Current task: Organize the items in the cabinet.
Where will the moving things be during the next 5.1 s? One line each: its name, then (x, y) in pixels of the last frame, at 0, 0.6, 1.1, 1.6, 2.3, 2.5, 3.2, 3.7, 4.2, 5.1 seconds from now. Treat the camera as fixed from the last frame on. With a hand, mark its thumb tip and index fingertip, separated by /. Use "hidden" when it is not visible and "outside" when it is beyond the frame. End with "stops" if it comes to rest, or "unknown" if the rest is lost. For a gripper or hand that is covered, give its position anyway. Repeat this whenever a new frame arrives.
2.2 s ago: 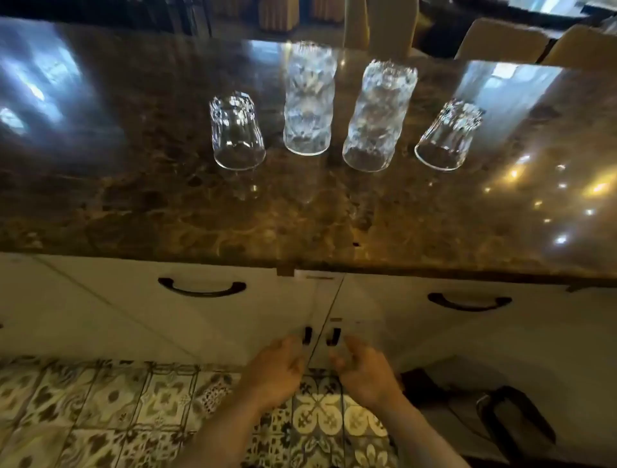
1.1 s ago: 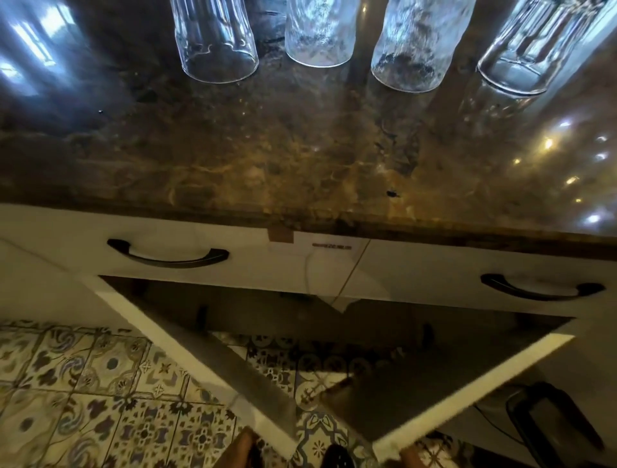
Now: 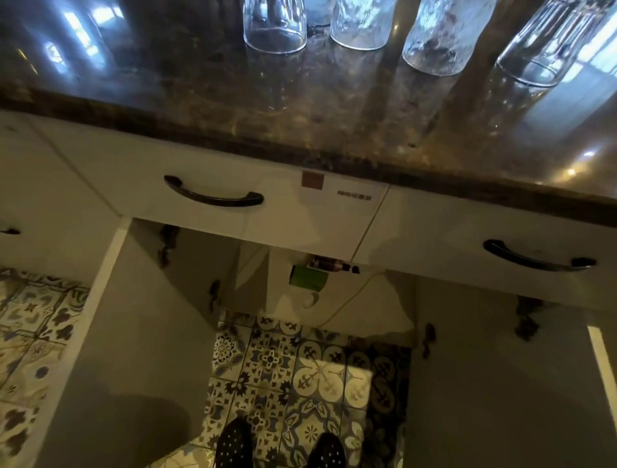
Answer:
small white bottle: (310, 299) (310, 299) (310, 299) (310, 299) hidden hidden (254, 286) (240, 293) stops
green tin with black lid: (308, 278) (308, 278) (308, 278) (308, 278) (308, 278) (308, 278) (305, 281) (304, 280) (304, 282) (276, 276)

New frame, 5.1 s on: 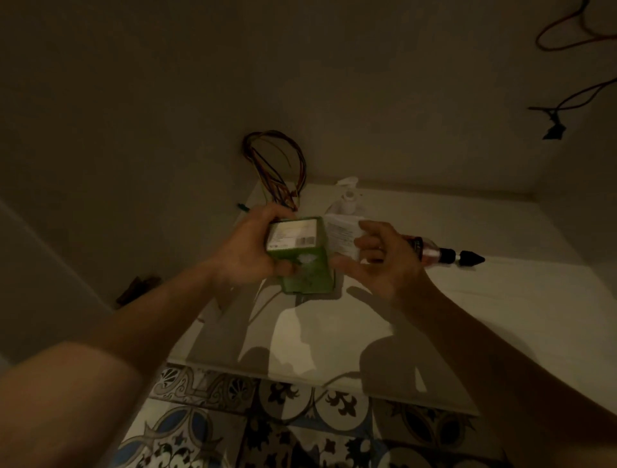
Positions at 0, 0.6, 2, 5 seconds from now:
green tin with black lid: (302, 256) (293, 247) (238, 226) (238, 226)
left hand: (298, 272)/(293, 223) (286, 241)/(272, 173) (293, 231)/(297, 170) (233, 170)/(231, 140)
right hand: (326, 265)/(351, 231) (299, 258)/(319, 212) (355, 246)/(382, 223) (427, 234)/(433, 245)

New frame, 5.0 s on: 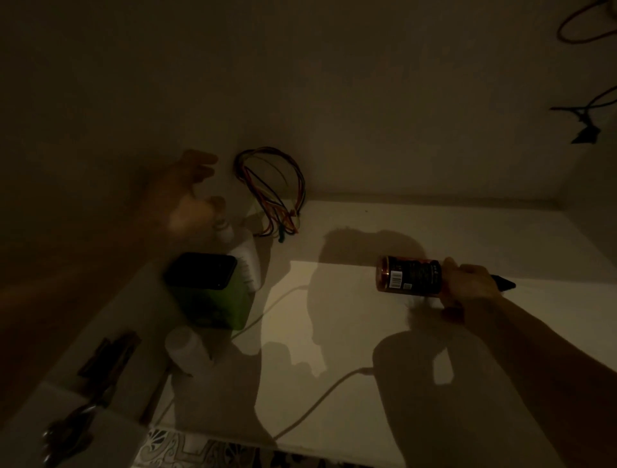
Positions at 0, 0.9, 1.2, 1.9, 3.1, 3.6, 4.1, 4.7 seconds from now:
red bottle with black pump: (424, 277) (344, 243) (289, 208) (269, 223) hidden (236, 210) stops
left hand: (220, 200)/(216, 166) (354, 242)/(346, 209) (301, 217)/(298, 200) (282, 209)/(269, 157) (279, 198)/(260, 159) (363, 275)/(338, 228) (415, 294)/(363, 231) unknown
right hand: (445, 258)/(452, 269) (355, 219)/(344, 206) (372, 246)/(361, 239) (385, 250)/(376, 244) (364, 267)/(370, 239) (384, 273)/(403, 228) (455, 259)/(468, 214) unknown

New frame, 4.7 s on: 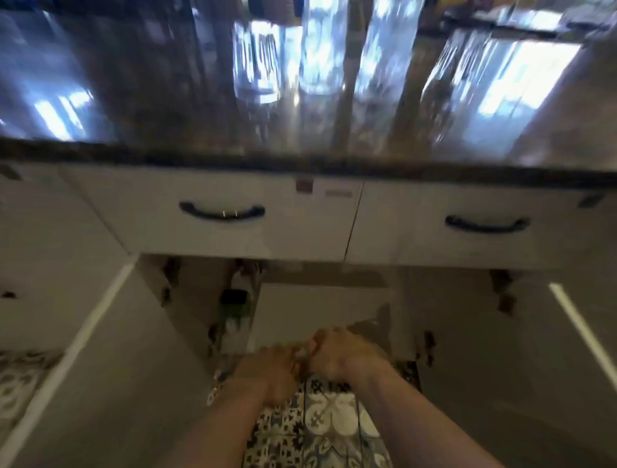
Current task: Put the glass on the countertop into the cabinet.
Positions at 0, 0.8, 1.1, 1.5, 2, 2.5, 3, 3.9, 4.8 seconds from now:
short clear glass: (256, 63) (256, 63) (256, 63) (256, 63) (250, 21) (247, 41) (254, 47) outside outside
short clear glass: (455, 68) (455, 68) (455, 68) (455, 68) (455, 68) (455, 68) (455, 68) (451, 71) outside
left hand: (302, 370)/(302, 356) outside outside (277, 33)/outside (265, 23)/(241, 23) (280, 67)/(244, 27) (283, 83)/(248, 37) outside outside
right hand: (308, 356)/(315, 350) outside outside outside outside outside outside (446, 76)/(451, 41) (316, 6)/outside

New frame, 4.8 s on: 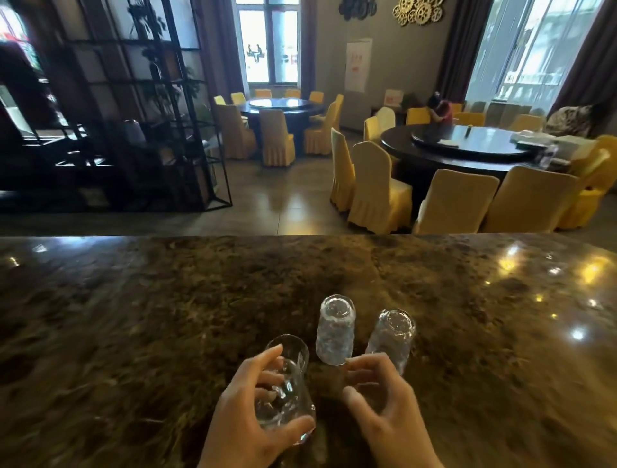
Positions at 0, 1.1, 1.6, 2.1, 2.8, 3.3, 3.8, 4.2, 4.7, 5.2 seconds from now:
short clear glass: (283, 400) (304, 420) (304, 420) (304, 420) (304, 420) (304, 420) (304, 420) (304, 420) (277, 427) (280, 420)
tall textured glass: (335, 330) (341, 331) (339, 319) (346, 273) (362, 310) (367, 316) stops
tall textured glass: (390, 342) (386, 346) (428, 352) (419, 399) (378, 382) (378, 377) (383, 380) stops
left hand: (318, 432)/(285, 346) (362, 335)/(358, 273) (350, 325)/(339, 290) (364, 276)/(352, 271) (381, 338)/(363, 296) (384, 342)/(365, 305) (375, 342)/(355, 294) (288, 351)/(271, 319) (330, 456)/(253, 381) (314, 430)/(265, 391)
right hand: (341, 394)/(349, 368) (376, 347)/(376, 299) (414, 359)/(450, 335) (411, 428)/(387, 399) (350, 422)/(371, 365) (358, 418)/(372, 365) (358, 424)/(379, 364) (371, 458)/(389, 438) (273, 370)/(287, 329) (258, 372)/(283, 324)

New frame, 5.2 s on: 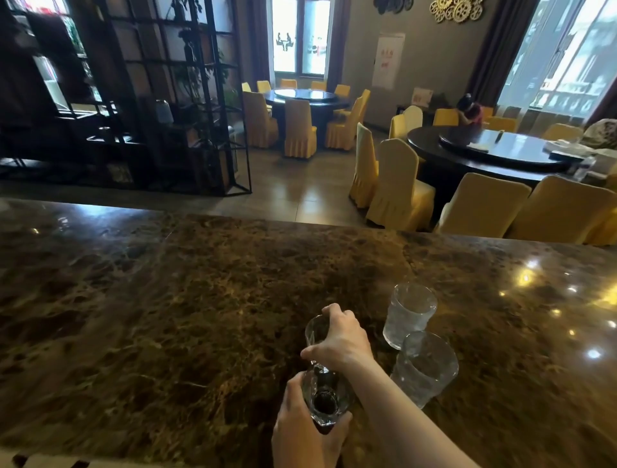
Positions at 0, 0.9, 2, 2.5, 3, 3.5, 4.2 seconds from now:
short clear glass: (323, 338) (414, 414) outside outside outside outside outside
short clear glass: (325, 397) (324, 443) outside outside outside (315, 452) (312, 450)
left hand: (357, 409)/(309, 368) (349, 463)/(301, 404) outside outside outside/(304, 462) (322, 457)/(311, 441) (317, 459)/(309, 439)
right hand: (300, 350)/(324, 307) (389, 450)/(414, 350) outside outside outside outside outside

